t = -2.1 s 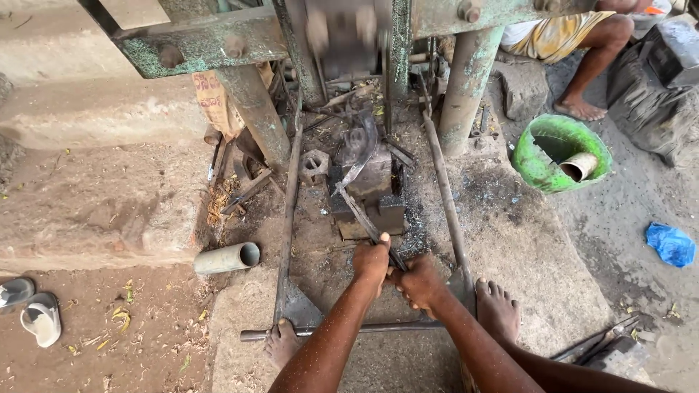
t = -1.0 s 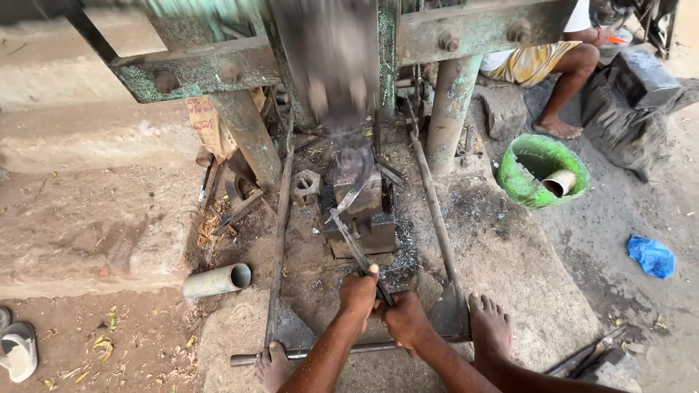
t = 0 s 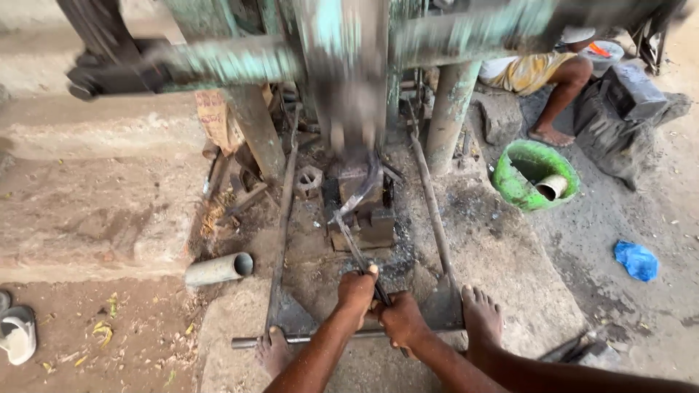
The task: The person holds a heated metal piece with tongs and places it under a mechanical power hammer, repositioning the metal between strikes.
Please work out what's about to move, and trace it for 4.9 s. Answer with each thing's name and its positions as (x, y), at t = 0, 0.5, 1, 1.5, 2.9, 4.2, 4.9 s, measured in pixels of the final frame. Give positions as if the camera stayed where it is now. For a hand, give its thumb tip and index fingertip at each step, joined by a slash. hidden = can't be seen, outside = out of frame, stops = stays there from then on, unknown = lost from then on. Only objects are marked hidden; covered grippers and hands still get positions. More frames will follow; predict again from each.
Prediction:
long metal tongs: (359, 257) (355, 257) (361, 243) (359, 236) (352, 248) (394, 273) (502, 270)
curved metal sickle blade: (368, 183) (362, 183) (366, 173) (362, 165) (367, 173) (404, 185) (489, 207)
left hand: (374, 270)/(376, 284) (372, 271)/(372, 285) (379, 253)/(377, 266) (376, 242)/(376, 257) (364, 262)/(365, 275) (389, 285)/(374, 274) (322, 263)/(327, 260)
right hand: (372, 303)/(373, 319) (371, 304)/(374, 322) (381, 287)/(382, 299) (379, 276)/(381, 288) (362, 295)/(362, 306) (396, 301)/(404, 317) (499, 286)/(499, 288)

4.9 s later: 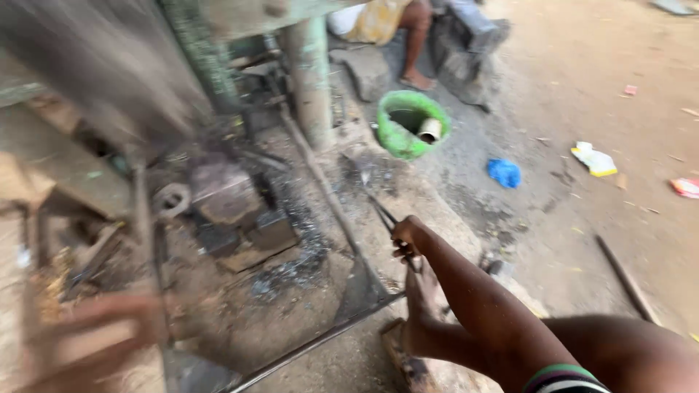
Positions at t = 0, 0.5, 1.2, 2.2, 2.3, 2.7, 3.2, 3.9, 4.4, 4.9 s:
long metal tongs: (391, 222) (462, 174) (401, 198) (349, 149) (349, 148) (334, 151) (341, 152) (338, 239) (287, 192) (273, 193)
curved metal sickle blade: (358, 167) (275, 224) stops
curved red-hot metal sickle blade: hidden hidden (356, 138) (356, 138) (356, 138) (352, 144) (348, 150) (302, 218) (234, 155) (204, 178)
left hand: (154, 313)/(168, 301) (209, 336)/(215, 324) (184, 352)/(186, 346) (192, 348)/(189, 346) (193, 345)/(190, 343) (194, 343)/(191, 341) (197, 344)/(192, 342) (176, 363)/(170, 361) (164, 372)/(157, 369) (164, 379)/(155, 377)
right hand: (392, 237)/(393, 239) (464, 183)/(462, 187) (400, 205)/(398, 209) (351, 172)/(346, 166) (353, 170)/(348, 164) (337, 173)/(334, 165) (338, 159)/(334, 162) (383, 254)/(378, 253) (298, 218)/(299, 219) (294, 218)/(291, 215)

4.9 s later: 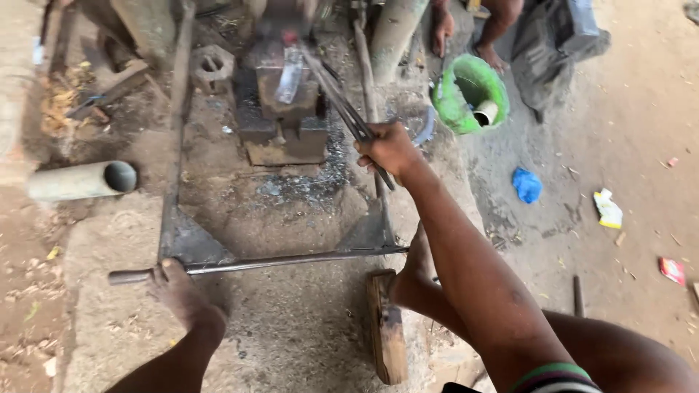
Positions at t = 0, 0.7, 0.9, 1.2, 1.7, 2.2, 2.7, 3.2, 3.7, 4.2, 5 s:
long metal tongs: (347, 112) (320, 135) (324, 130) (323, 125) (340, 145) (354, 145) (329, 144) (318, 142) (315, 135) stops
curved red-hot metal sickle blade: (292, 63) (271, 34) (280, 39) (281, 31) (294, 33) (311, 46) (293, 48) (292, 58) (305, 51) (303, 33) (316, 39)
left hand: (192, 253)/(182, 249) (185, 251)/(174, 245) (187, 250)/(176, 245) (190, 250)/(177, 245) (204, 253)/(190, 248) (258, 157)/(252, 151) (275, 161)/(278, 157) (300, 158)/(292, 159) (324, 165)/(326, 179) (319, 166)/(321, 178) (321, 165)/(319, 166)
right hand: (358, 147)/(355, 143) (344, 181)/(337, 173) (344, 169)/(338, 163) (351, 175)/(355, 170) (338, 174)/(344, 176) (342, 171)/(343, 173) (326, 173)/(322, 172) (316, 180)/(311, 179) (309, 184)/(302, 186) (310, 182)/(302, 174) (315, 173)/(317, 143)

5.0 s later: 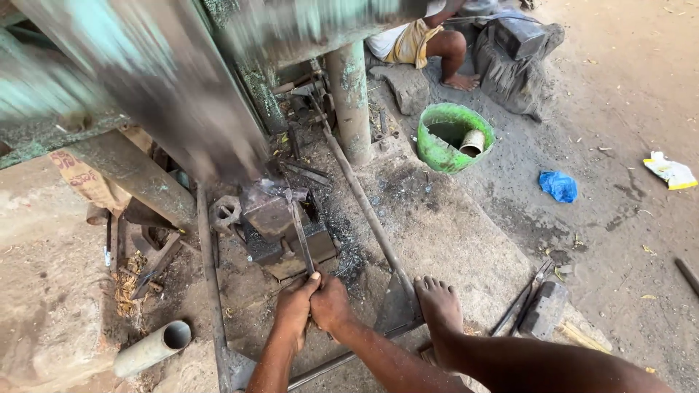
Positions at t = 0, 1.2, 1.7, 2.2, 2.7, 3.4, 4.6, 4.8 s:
long metal tongs: (305, 249) (324, 246) (355, 246) (357, 253) (332, 245) (317, 241) (328, 246) (330, 246)
curved red-hot metal sickle blade: (273, 191) (258, 181) (280, 188) (277, 200) (253, 194) (241, 185) (253, 192) (256, 195)
left hand: (316, 275)/(319, 273) (338, 269)/(348, 276) (373, 264)/(384, 273) (382, 271)/(390, 280) (353, 262)/(364, 270) (336, 257)/(347, 267) (347, 266)/(357, 276) (349, 265)/(360, 274)
right hand: (313, 285)/(309, 257) (331, 282)/(329, 278) (371, 279)/(367, 277) (383, 288)/(380, 291) (350, 282)/(343, 273) (330, 276)/(325, 270) (342, 283)/(341, 276) (347, 282)/(346, 277)

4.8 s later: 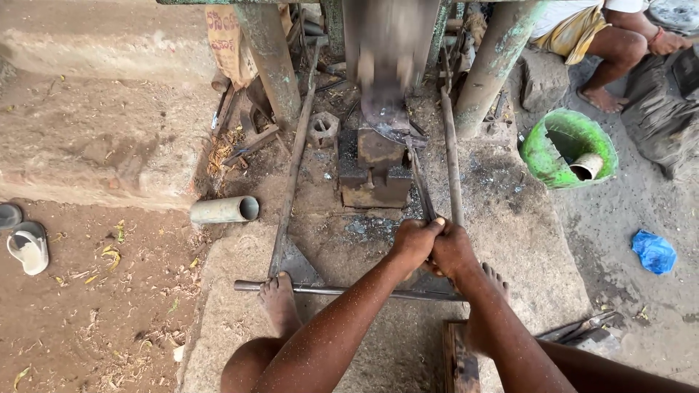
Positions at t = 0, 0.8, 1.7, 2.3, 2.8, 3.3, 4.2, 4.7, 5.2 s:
long metal tongs: (424, 196) (443, 209) (446, 213) (429, 193) (416, 186) (409, 178) (427, 193) (437, 199) (447, 207)
curved red-hot metal sickle blade: (377, 120) (380, 127) (394, 126) (396, 113) (393, 105) (386, 123) (374, 114) (379, 120) (386, 131)
left hand: (438, 221)/(442, 234) (463, 225)/(466, 243) (462, 232)/(462, 252) (435, 219)/(437, 237) (419, 208)/(420, 221) (410, 202)/(415, 217) (444, 217)/(446, 235) (457, 218)/(460, 235) (467, 225)/(471, 244)
right hand: (427, 236)/(425, 232) (448, 246)/(446, 249) (450, 249)/(446, 251) (427, 235)/(424, 233) (408, 221)/(403, 220) (400, 216)/(401, 219) (429, 234)/(431, 235) (443, 238)/(443, 243) (454, 248)/(453, 251)

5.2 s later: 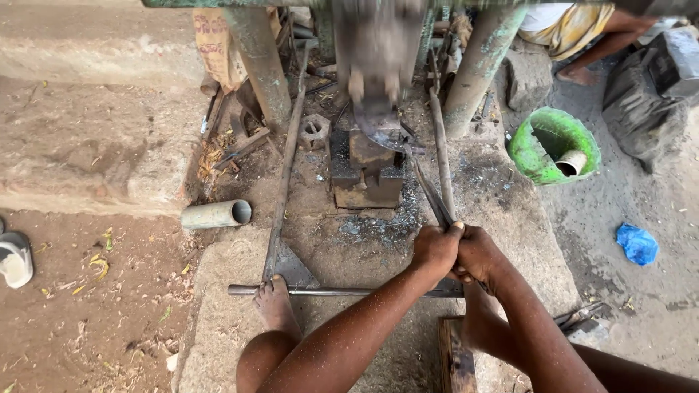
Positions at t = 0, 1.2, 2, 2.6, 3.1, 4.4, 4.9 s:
long metal tongs: (437, 205) (421, 196) (418, 191) (426, 198) (433, 202) (384, 197) (378, 198)
curved red-hot metal sickle blade: (375, 131) (370, 115) (373, 112) (374, 124) (374, 121) (380, 119) (375, 124)
left hand: (457, 223)/(460, 242) (434, 216)/(436, 235) (430, 212)/(430, 230) (444, 217)/(446, 234) (457, 224)/(457, 236) (400, 201)/(392, 214) (390, 208)/(387, 214)
right hand: (444, 246)/(444, 249) (422, 234)/(422, 239) (417, 229)/(415, 229) (430, 235)/(428, 242) (445, 244)/(441, 247) (400, 247)/(397, 255) (394, 247)/(392, 253)

